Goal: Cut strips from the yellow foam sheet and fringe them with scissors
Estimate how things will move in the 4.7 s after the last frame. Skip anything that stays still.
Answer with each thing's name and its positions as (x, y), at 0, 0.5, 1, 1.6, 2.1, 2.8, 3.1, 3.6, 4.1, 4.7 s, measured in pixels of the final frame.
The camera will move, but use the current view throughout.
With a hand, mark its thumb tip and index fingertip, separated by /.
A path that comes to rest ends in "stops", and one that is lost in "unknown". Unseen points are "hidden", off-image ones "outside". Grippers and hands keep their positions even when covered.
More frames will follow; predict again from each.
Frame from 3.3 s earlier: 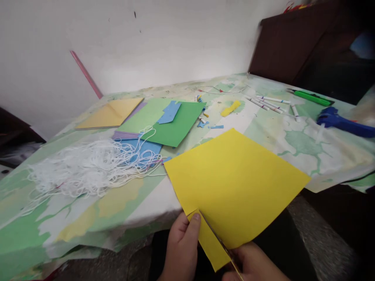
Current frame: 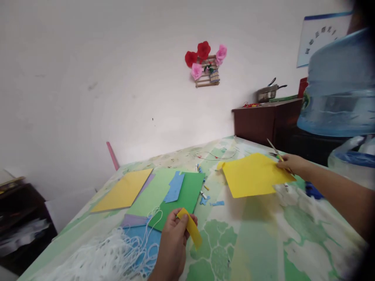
small yellow foam strip: (192, 227) (191, 227) (189, 208) (183, 215) (189, 230) (191, 241) (191, 243) (190, 241) (192, 240) (192, 245)
gold-handled scissors: (266, 160) (259, 176) (207, 200) (202, 212) (213, 221) (213, 226) stops
left hand: (188, 213)/(185, 211) (186, 217)/(183, 218) (179, 209)/(177, 210) (184, 211)/(182, 209) (190, 215)/(193, 217) (195, 225)/(197, 230) (195, 225)/(199, 224) (193, 219)/(196, 224) (194, 221)/(197, 225) (195, 224)/(198, 231)

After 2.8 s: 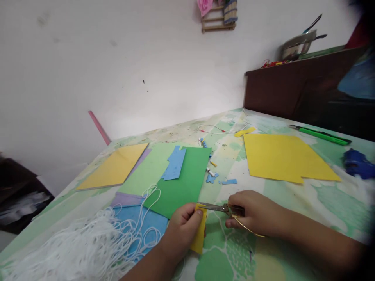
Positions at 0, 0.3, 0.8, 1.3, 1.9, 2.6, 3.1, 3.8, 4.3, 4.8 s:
left hand: (204, 210)/(206, 217) (204, 211)/(210, 209) (202, 204)/(205, 209) (202, 206)/(206, 210) (205, 210)/(208, 218) stops
right hand: (228, 224)/(238, 218) (228, 226)/(238, 220) (227, 224)/(237, 219) (227, 224)/(238, 218) (227, 226)/(237, 219) (228, 227)/(237, 219) (227, 227)/(237, 218) (227, 232)/(239, 222) stops

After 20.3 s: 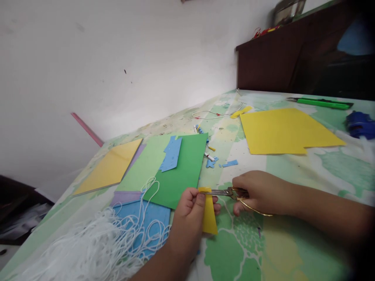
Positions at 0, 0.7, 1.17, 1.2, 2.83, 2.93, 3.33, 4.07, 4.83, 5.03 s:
small yellow foam strip: (209, 212) (209, 214) (208, 211) (207, 212) (215, 222) (215, 222) (209, 211) (211, 218) stops
gold-handled scissors: (230, 192) (231, 192) (231, 193) (231, 193) (238, 167) (238, 171) (237, 186) (232, 195) stops
left hand: (205, 191)/(206, 196) (205, 191)/(205, 197) (202, 190)/(203, 197) (202, 190)/(203, 197) (215, 200)/(217, 198) (214, 199)/(216, 197) (203, 190)/(204, 194) (210, 196)/(210, 199) stops
right hand: (234, 210)/(243, 199) (235, 210)/(244, 199) (236, 213)/(245, 199) (236, 214)/(245, 199) (247, 169)/(237, 190) unknown

